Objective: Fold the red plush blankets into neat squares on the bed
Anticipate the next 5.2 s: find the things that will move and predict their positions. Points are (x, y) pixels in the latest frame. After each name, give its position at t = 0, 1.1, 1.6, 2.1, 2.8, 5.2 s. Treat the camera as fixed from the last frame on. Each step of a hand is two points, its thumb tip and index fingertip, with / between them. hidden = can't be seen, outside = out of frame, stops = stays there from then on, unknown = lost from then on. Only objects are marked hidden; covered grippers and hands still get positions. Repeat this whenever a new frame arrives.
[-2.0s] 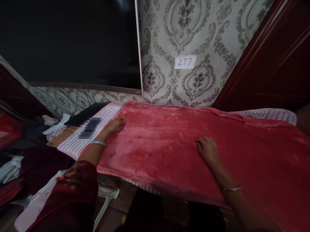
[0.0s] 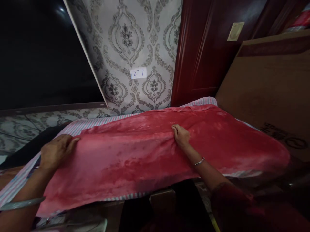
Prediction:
red plush blanket: (165, 151) (182, 144) (173, 147) (173, 143) (168, 147) (173, 141)
left hand: (77, 140)/(71, 144) (79, 189)/(77, 190) (72, 202)/(72, 205) unknown
right hand: (173, 127)/(171, 130) (181, 158)/(177, 154) (183, 158)/(180, 156) (183, 158)/(181, 155) (183, 157)/(181, 155) (193, 93)/(196, 96)

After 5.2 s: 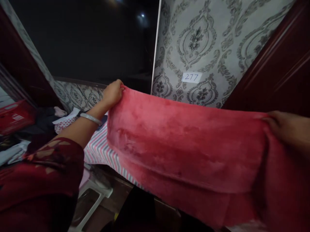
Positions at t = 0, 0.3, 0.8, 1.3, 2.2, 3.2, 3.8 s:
red plush blanket: (213, 158) (191, 151) (181, 147) (187, 142) (192, 146) (199, 149) (197, 151)
left hand: (122, 88)/(123, 86) (130, 102)/(130, 101) (131, 111)/(129, 110) unknown
right hand: (265, 115)/(268, 120) (216, 122)/(218, 124) (200, 122)/(201, 124) (183, 151)/(179, 145) (196, 152)/(191, 146) (213, 169)/(208, 164) (203, 172)/(199, 167)

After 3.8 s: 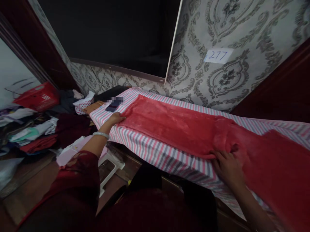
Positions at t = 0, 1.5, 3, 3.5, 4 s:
red plush blanket: (211, 137) (212, 137) (217, 140) (207, 133) (203, 132)
left hand: (126, 117)/(122, 117) (119, 117)/(115, 120) unknown
right hand: (213, 157)/(209, 152) (227, 154)/(221, 148) (218, 159)/(214, 153) (196, 146)/(192, 142) (197, 147)/(193, 142)

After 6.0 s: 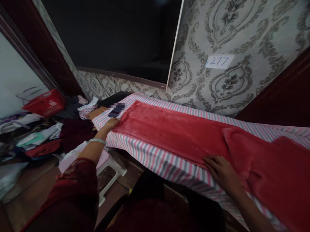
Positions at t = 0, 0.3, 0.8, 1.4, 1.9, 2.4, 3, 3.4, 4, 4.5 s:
red plush blanket: (216, 143) (216, 143) (216, 142) (211, 145) (213, 145) (211, 142) (207, 141) (206, 141) (207, 140) (211, 144)
right hand: (206, 164)/(201, 159) (214, 165)/(205, 160) (225, 170)/(212, 159) (199, 133)/(197, 129) (203, 131)/(203, 127) (185, 133)/(187, 126) (185, 133)/(187, 127) (181, 131)/(182, 125) (179, 131)/(181, 125) (180, 133)/(180, 126)

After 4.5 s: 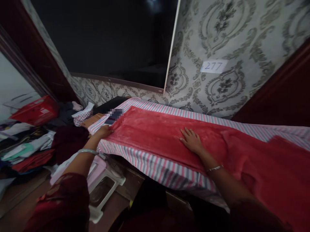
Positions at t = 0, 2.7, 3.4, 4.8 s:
red plush blanket: (213, 148) (208, 137) (172, 136) (184, 139)
right hand: (180, 138)/(180, 130) outside (211, 181)/(205, 174) (309, 148)/(295, 144)

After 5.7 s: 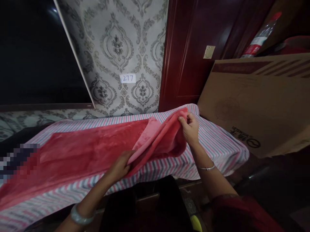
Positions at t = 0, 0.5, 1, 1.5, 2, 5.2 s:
red plush blanket: (107, 148) (106, 149) (119, 146) (126, 144) (124, 143) (149, 133)
left hand: (131, 164)/(139, 152) (127, 176)/(129, 161) (120, 130)/(118, 126) (138, 117)/(138, 112) (160, 114)/(166, 111) (141, 136)/(139, 131)
right hand: (179, 116)/(181, 118) (178, 114)/(180, 115) (198, 118)/(200, 118) (213, 143)/(215, 140) (210, 158)/(208, 144) (221, 130)/(225, 133)

